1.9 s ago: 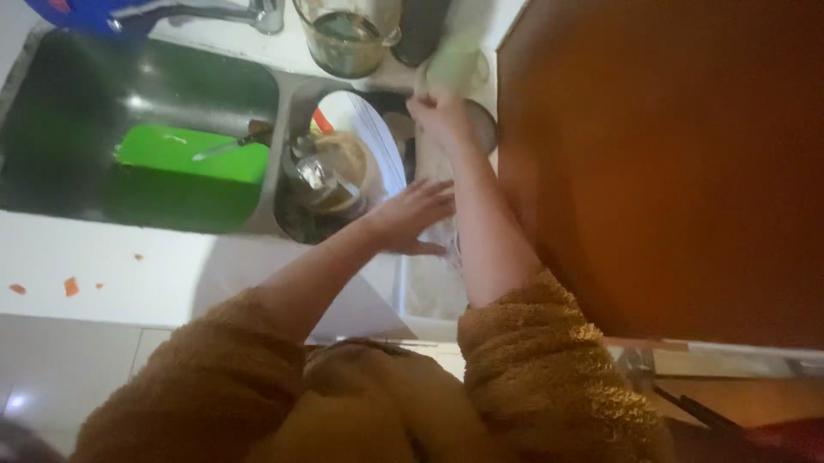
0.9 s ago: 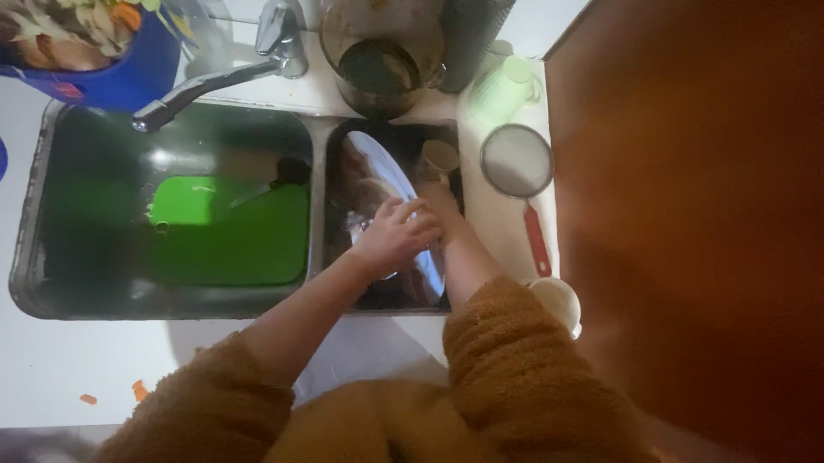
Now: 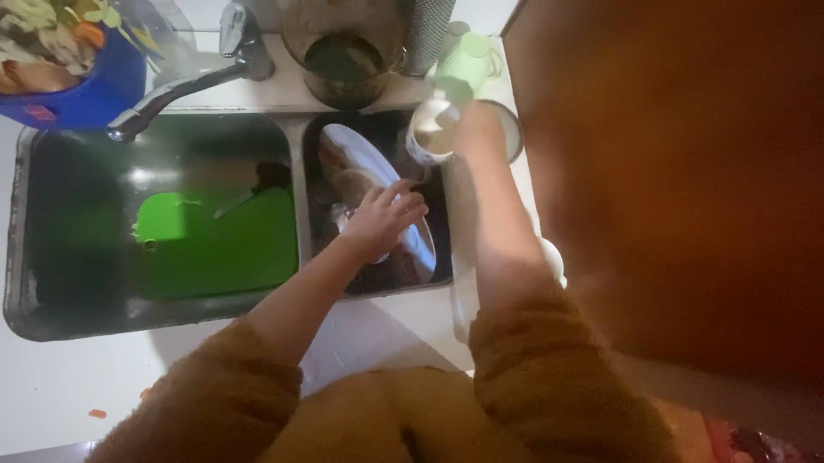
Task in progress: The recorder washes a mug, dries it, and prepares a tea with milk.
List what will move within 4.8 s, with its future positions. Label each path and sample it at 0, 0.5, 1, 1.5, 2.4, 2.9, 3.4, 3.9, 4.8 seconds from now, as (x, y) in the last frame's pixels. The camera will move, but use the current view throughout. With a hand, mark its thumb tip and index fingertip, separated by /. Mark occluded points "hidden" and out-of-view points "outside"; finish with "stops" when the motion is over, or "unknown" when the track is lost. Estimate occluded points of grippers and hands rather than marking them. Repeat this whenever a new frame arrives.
white dotted mug: (434, 131) (462, 146) (281, 235) (71, 288) (91, 258) (96, 254) (94, 256) (96, 251) (86, 261)
white plate with red stripes: (380, 193) (390, 199) (364, 187) stops
chrome faucet with lever: (241, 41) (241, 41) (241, 41) (241, 56) (250, 62) (253, 54) stops
left hand: (402, 230)/(424, 208) (421, 237)/(445, 210) (242, 203)/(268, 191) (62, 276)/(58, 261) (73, 255)/(71, 247) (83, 261)/(72, 255) (86, 268)/(66, 259) (65, 253)/(54, 247) (75, 269)/(55, 257)
right hand: (439, 126)/(454, 121) (497, 139)/(501, 121) (295, 216)/(286, 202) (242, 55)/(228, 23) (244, 60)/(240, 30) (282, 166)/(280, 178) (282, 171)/(279, 162) (179, 169)/(164, 170) (362, 58)/(385, 45)

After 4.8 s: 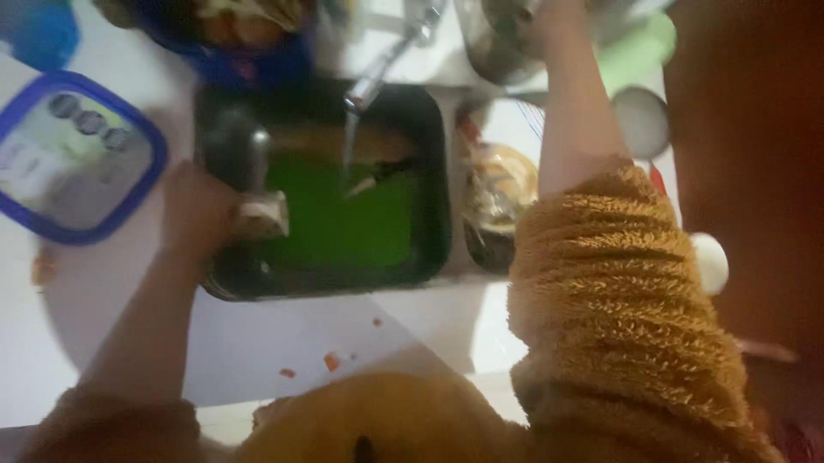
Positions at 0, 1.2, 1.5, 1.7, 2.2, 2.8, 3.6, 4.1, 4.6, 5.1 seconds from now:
white dotted mug: (261, 215) (265, 220) (267, 220) (272, 221) (275, 216) (284, 217) (366, 171) (374, 182) (392, 160) (357, 205)
yellow and green sponge: hidden (530, 24) outside outside (404, 129) (357, 143) (412, 150) (345, 178) (369, 170) (328, 210)
clear dish soap bottle with yellow label: (360, 3) (360, 3) (360, 3) (360, 3) (360, 3) (360, 3) (360, 3) (360, 3) outside (461, 23)
left hand: (252, 222)/(233, 208) (269, 232)/(236, 220) (270, 236)/(236, 222) (271, 233)/(243, 218) (249, 215)/(249, 212) (295, 229)/(266, 206) (383, 169)/(369, 160) (349, 159)/(368, 167) (348, 136)/(381, 144) (297, 175)/(340, 173)
right hand: (518, 18)/(546, 6) (537, 12)/outside outside outside (416, 119)/(404, 113) (378, 120)/(351, 114) (424, 142)/(407, 133) (425, 108)/(418, 118) (371, 0)/outside (439, 47)/outside

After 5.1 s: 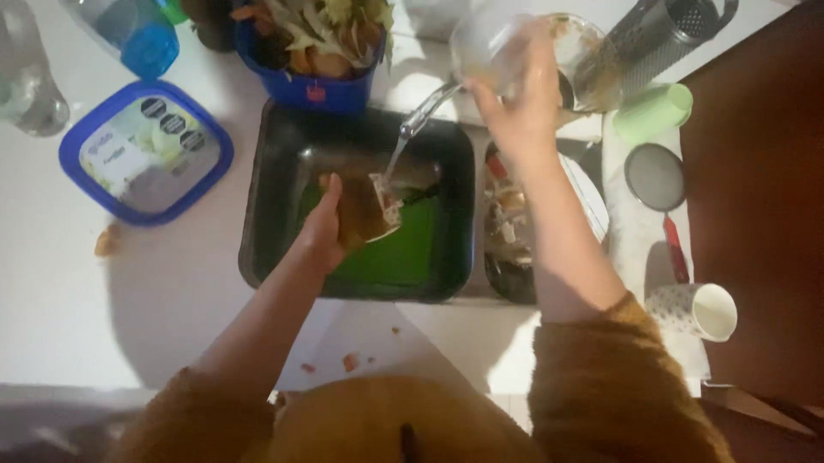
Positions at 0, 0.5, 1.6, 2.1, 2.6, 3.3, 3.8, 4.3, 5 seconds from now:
white dotted mug: (382, 208) (402, 216) (374, 233) (366, 233) (388, 226) (349, 202) (381, 170) (374, 161) (406, 166)
yellow and green sponge: (357, 210) (376, 205) (344, 198) (341, 208) (376, 193) (375, 203) (387, 189) (379, 182) (440, 180)
clear dish soap bottle with yellow label: (496, 54) (439, 160) (502, 62) (428, 24) (416, 50) stops
left hand: (334, 174)/(371, 178) (341, 166)/(397, 176) (354, 193)/(352, 212) (356, 200)/(339, 195) (380, 204)/(369, 189) (357, 186)/(373, 193) (353, 168)/(373, 177) (354, 169)/(377, 169) (395, 189)/(390, 180)
right hand: (475, 73)/(508, 31) (467, 166)/(450, 154) (486, 62)/(516, 35) (430, 49)/(450, 29) (462, 110)/(469, 106) (366, 222)/(376, 211) (390, 195)/(400, 189) (381, 184)/(399, 155) (441, 179)/(444, 166)

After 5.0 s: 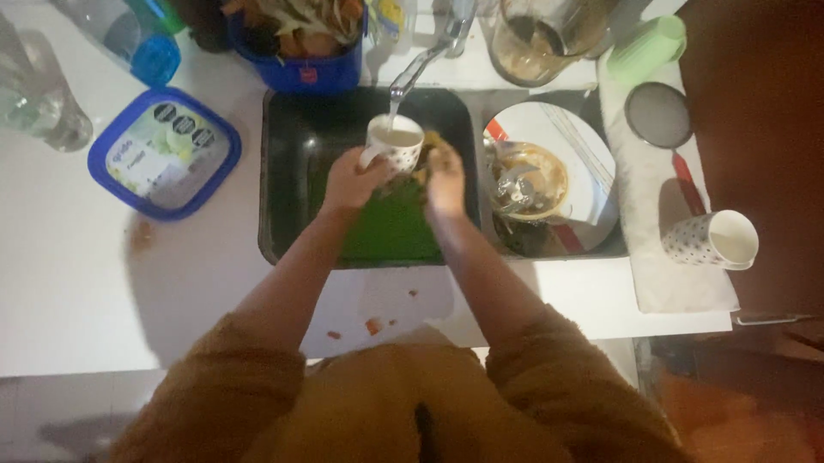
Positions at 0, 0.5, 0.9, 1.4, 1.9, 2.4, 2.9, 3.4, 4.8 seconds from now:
white dotted mug: (394, 144) (368, 183) (324, 208) (350, 176) (349, 210) (337, 185) (321, 171) (366, 165) (369, 179)
yellow and green sponge: (433, 154) (404, 206) (345, 210) (361, 191) (377, 173) (345, 174) (342, 140) hidden (404, 172)
left hand: (385, 169)/(379, 162) (366, 176)/(359, 159) (339, 164)/(340, 165) (328, 156)/(353, 157) (342, 176)/(362, 174) (353, 162)/(346, 165) (340, 140)/(326, 150) (340, 167)/(360, 154) (394, 202)/(391, 182)
right hand: (433, 153)/(434, 139) (367, 180)/(368, 183) (353, 218)/(346, 211) (338, 193)/(349, 179) (354, 179)/(363, 181) (336, 183)/(357, 153) (321, 181)/(343, 120) (420, 142)/(375, 137) (394, 144)/(387, 155)

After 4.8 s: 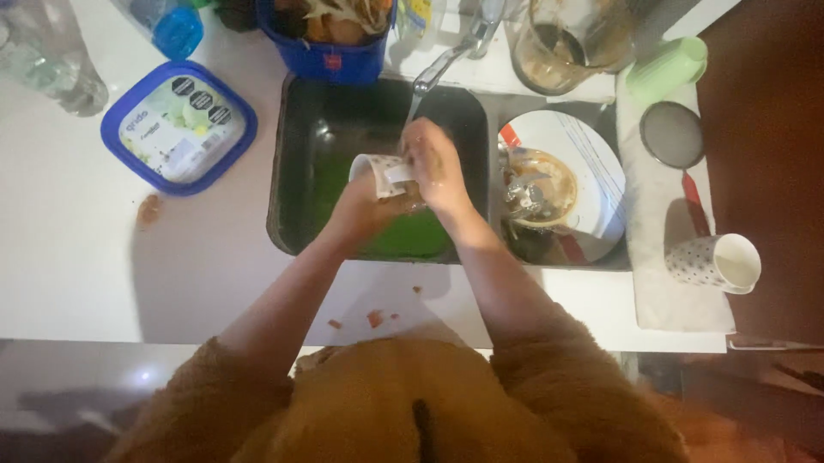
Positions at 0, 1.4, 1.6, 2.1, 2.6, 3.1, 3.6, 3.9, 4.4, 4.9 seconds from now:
white dotted mug: (384, 177) (362, 154) (378, 174) (387, 205) (380, 172) (374, 196) (391, 166) (395, 187) (388, 184) (412, 170)
yellow and green sponge: (422, 174) (471, 96) stops
left hand: (407, 202)/(406, 183) (390, 186)/(385, 167) (393, 179)/(383, 167) (386, 209)/(388, 204) (395, 192)/(394, 184) (356, 182)/(355, 182) (394, 190)/(399, 185) (386, 200)/(392, 183) (346, 170)/(357, 180) (424, 169)/(393, 132)
right hand: (414, 145)/(405, 155) (482, 111)/(496, 99) (481, 110)/(491, 104) (383, 127)/(381, 145) (425, 131)/(421, 121) (426, 152)/(427, 151) (423, 149)/(426, 153) (408, 151)/(386, 169) (406, 153)/(386, 169) (425, 197)/(421, 192)

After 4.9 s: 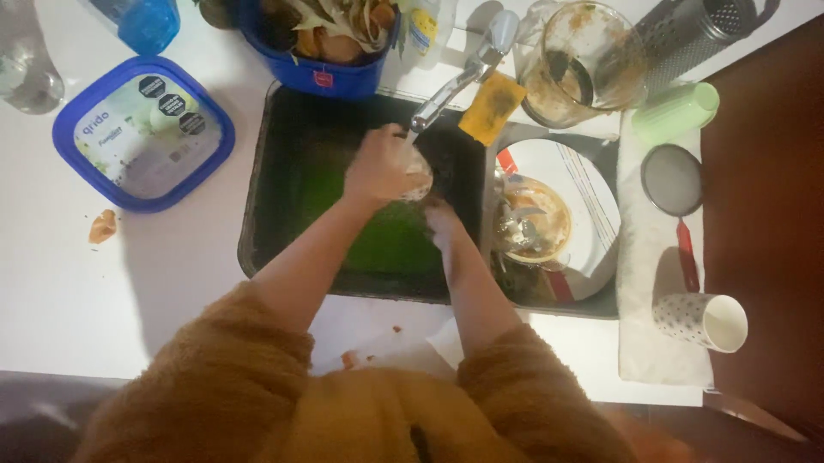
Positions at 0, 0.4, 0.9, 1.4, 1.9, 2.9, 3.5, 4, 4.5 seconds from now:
white dotted mug: (412, 177) (371, 194) (449, 219) (453, 230) (383, 163) (383, 186) (401, 181) (396, 164) (384, 174)
left hand: (426, 178)/(396, 135) (335, 167)/(368, 178) (420, 170)/(455, 190) (446, 161)/(493, 201) (343, 159)/(376, 153) (360, 142)/(382, 171) (381, 158)/(391, 160) (386, 192)/(397, 192) (381, 198)/(396, 185)
right hand: (421, 200)/(417, 195) (433, 163)/(422, 166) (497, 197)/(457, 189) (475, 211)/(458, 191) (496, 199)/(452, 200) (392, 188)/(392, 172) (428, 172)/(411, 169) (479, 100)/(493, 59) (458, 124)/(481, 102)

